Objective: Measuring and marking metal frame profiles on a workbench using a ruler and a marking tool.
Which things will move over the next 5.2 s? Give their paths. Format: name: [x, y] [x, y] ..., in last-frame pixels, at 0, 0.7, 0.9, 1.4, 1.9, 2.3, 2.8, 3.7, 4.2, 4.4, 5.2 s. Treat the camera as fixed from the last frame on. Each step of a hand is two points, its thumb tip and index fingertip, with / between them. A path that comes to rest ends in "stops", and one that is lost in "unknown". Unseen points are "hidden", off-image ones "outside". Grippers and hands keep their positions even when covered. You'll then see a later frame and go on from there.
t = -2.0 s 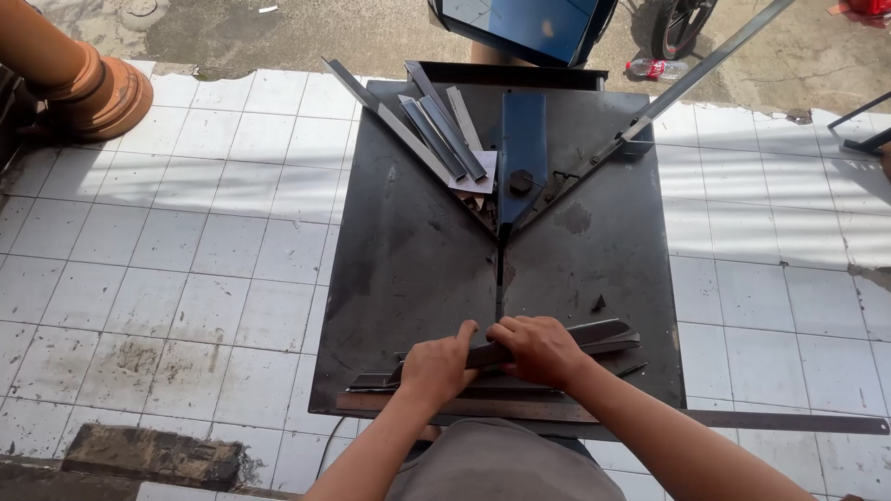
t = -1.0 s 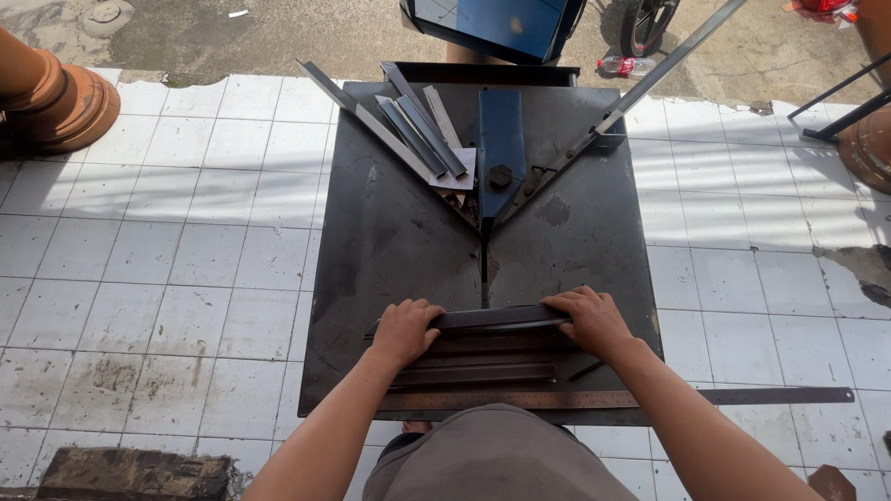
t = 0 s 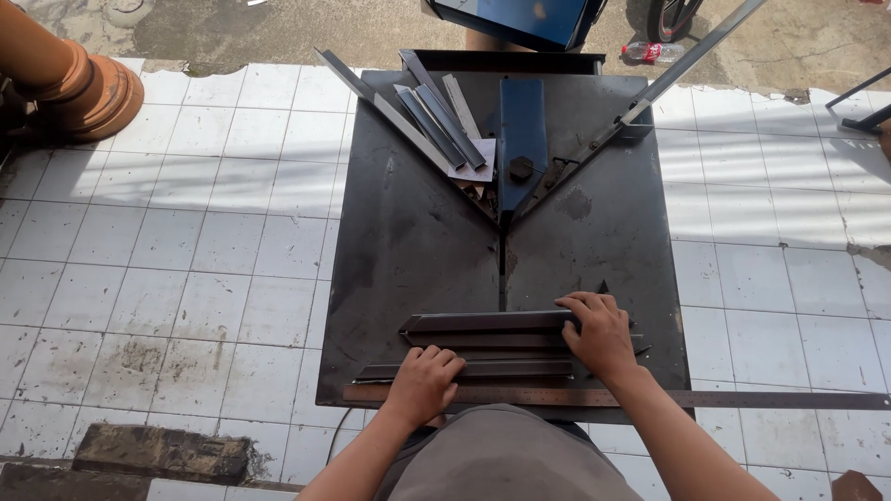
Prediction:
short dark mitred frame profile: [501, 321] [521, 313] stops
short dark mitred frame profile: [464, 370] [454, 246] [541, 199] [584, 218] [565, 190] [562, 183] [564, 179] [563, 153] [563, 155] [565, 178] [579, 228]
left hand: [454, 383]/[460, 367] [453, 271]/[451, 247] [519, 268]/[503, 263] [490, 257]/[483, 252] [461, 235]/[444, 203] [471, 240]/[444, 201] [472, 237]/[444, 200] [470, 209]/[445, 169] [470, 218]/[444, 177] [471, 241]/[463, 200] [444, 254]/[435, 248]
right hand: [569, 323]/[559, 303] [505, 293]/[500, 279] [515, 259]/[504, 252] [568, 234]/[586, 230] [558, 214]/[568, 190] [546, 206]/[559, 182] [555, 193]/[569, 175] [537, 184]/[564, 154] [536, 190]/[563, 162] [538, 209]/[564, 180] [578, 245]/[567, 228]

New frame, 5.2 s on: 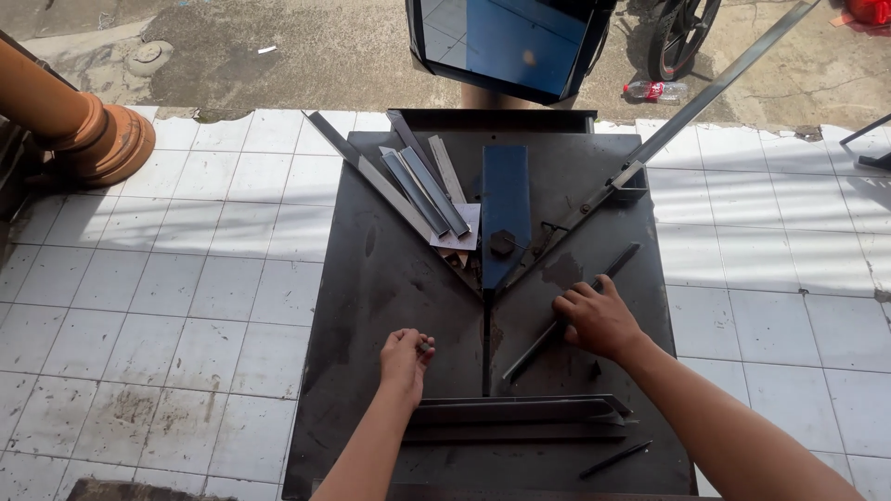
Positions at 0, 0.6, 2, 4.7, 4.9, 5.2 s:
short dark mitred frame profile: [571, 312] [600, 378] outside outside outside outside
left hand: [424, 342]/[415, 334] [574, 343]/[577, 361] outside unknown
right hand: [571, 327]/[559, 308] [583, 359]/[564, 359] outside outside outside outside

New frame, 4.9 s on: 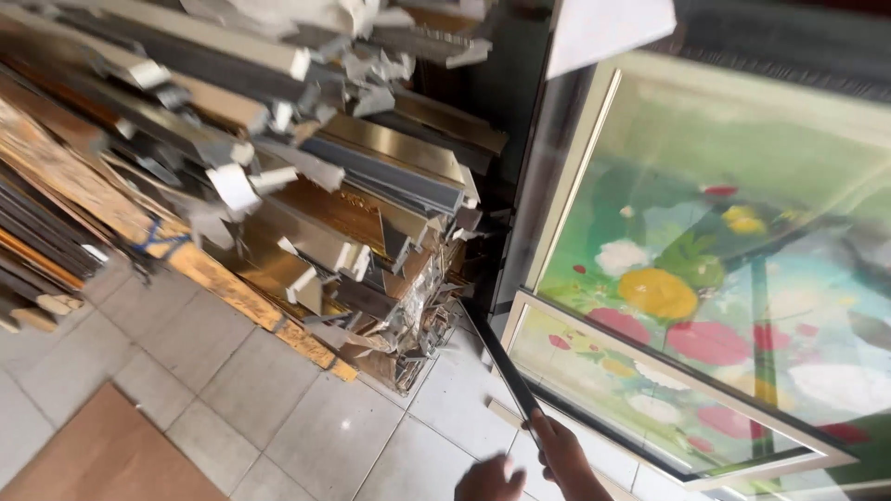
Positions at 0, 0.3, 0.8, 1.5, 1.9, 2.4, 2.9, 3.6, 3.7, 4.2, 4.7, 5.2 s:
short dark mitred frame profile: [507, 373] [500, 384] [486, 392] [493, 387] [496, 370] [497, 349] [457, 246] [451, 238] [450, 242] [454, 266] [452, 234] [452, 231]
left hand: [526, 456]/[514, 445] [522, 428]/[507, 430] [478, 445]/[468, 421] [483, 378]/[472, 350] [495, 360]/[481, 334] [481, 345]/[464, 320] [455, 327]/[451, 315] [444, 328]/[444, 316] [443, 329]/[442, 317] [447, 326]/[453, 321] [440, 327]/[440, 316] [442, 328]/[443, 315]
right hand: [537, 412]/[522, 433] [521, 411]/[517, 431] [512, 414]/[497, 430] [505, 416]/[488, 430] [522, 424]/[500, 434] [538, 388]/[532, 404] [470, 250]/[465, 254] [444, 247]/[448, 247] [445, 246]/[446, 242] [465, 285]/[464, 286] [453, 246]/[448, 238] [458, 242]/[460, 251]

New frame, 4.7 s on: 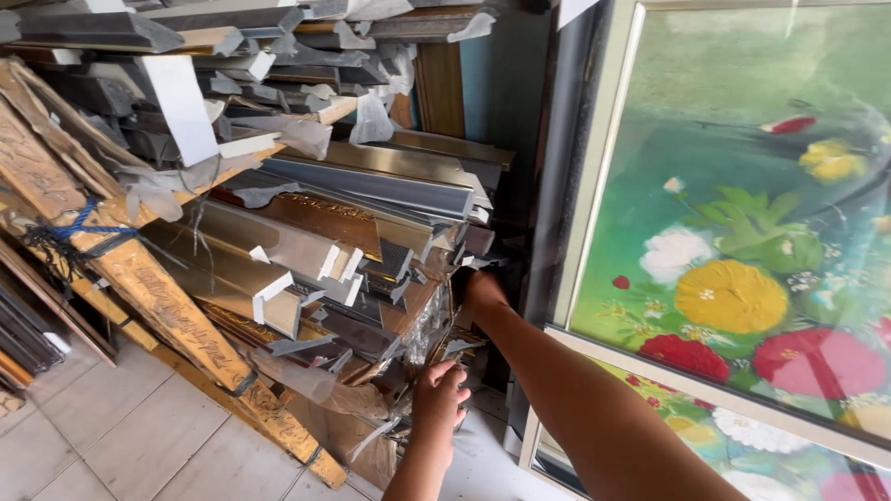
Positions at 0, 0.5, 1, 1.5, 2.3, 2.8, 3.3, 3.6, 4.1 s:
short dark mitred frame profile: [464, 278] [463, 281] [516, 376] [504, 419] [486, 441] [484, 420] [482, 420] stops
left hand: [459, 370]/[457, 360] [461, 371]/[462, 360] [518, 373]/[523, 374] [502, 451]/[503, 418] [497, 453]/[493, 439] [495, 440]/[485, 417] [493, 436]/[487, 418] [486, 426]/[484, 409] [480, 441]/[486, 420]
right hand: [466, 291]/[459, 285] [470, 293]/[472, 304] [565, 441]/[569, 460] [556, 433]/[534, 429] [453, 285]/[450, 287] [465, 298]/[456, 296] [462, 301]/[459, 298] [473, 308]/[468, 306] [473, 301]/[470, 308]

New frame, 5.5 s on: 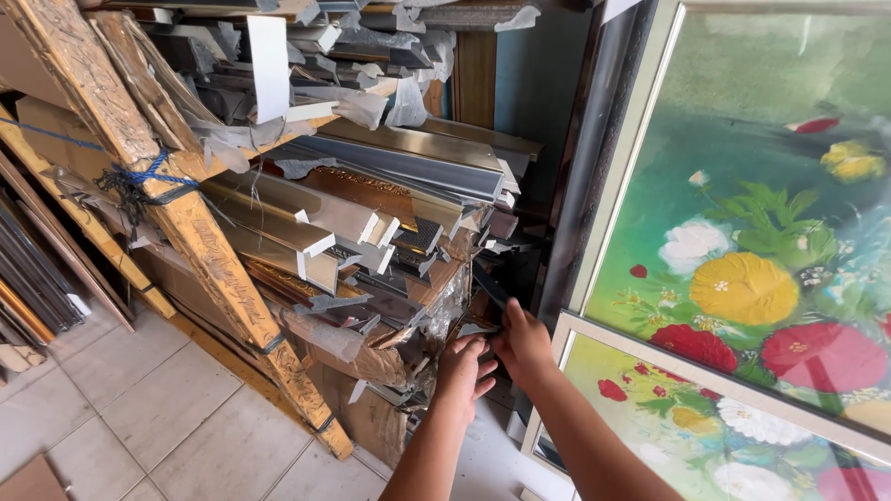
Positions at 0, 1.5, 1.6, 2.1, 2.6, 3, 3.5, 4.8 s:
short dark mitred frame profile: [491, 289] [435, 333] [483, 353] [786, 491] outside outside hidden hidden
long dark frame profile: hidden [382, 312] [403, 318] [603, 403] [646, 390] outside outside hidden
left hand: [477, 340]/[486, 334] [381, 365]/[400, 351] [387, 349]/[418, 345] [681, 428]/[686, 440] outside outside outside unknown
right hand: [515, 300]/[511, 320] [446, 348]/[471, 355] [517, 377]/[541, 383] [765, 444]/[738, 438] outside outside unknown

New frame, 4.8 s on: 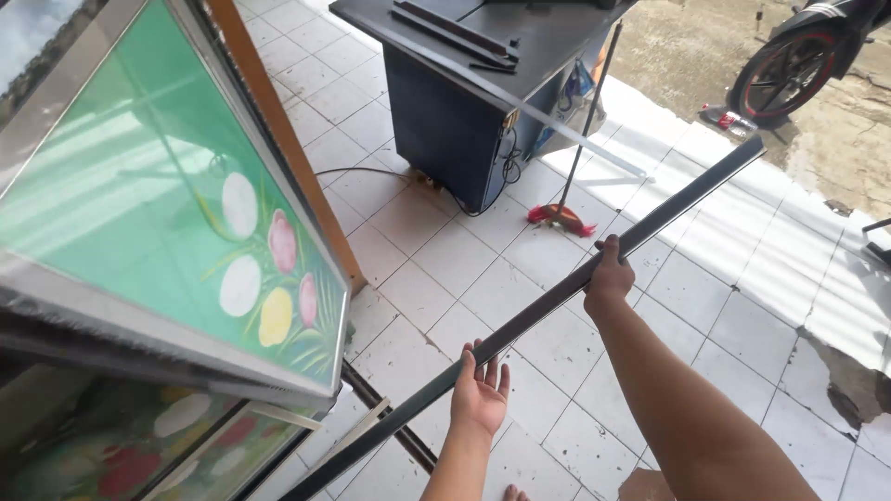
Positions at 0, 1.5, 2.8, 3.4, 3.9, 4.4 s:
short dark mitred frame profile: [592, 270] outside outside outside outside outside
long dark frame profile: [487, 348] outside outside outside outside outside
left hand: [468, 356]/[469, 349] outside outside outside outside outside
right hand: [620, 237]/[599, 248] [571, 40]/[586, 44] outside outside [476, 15]/[481, 15] outside

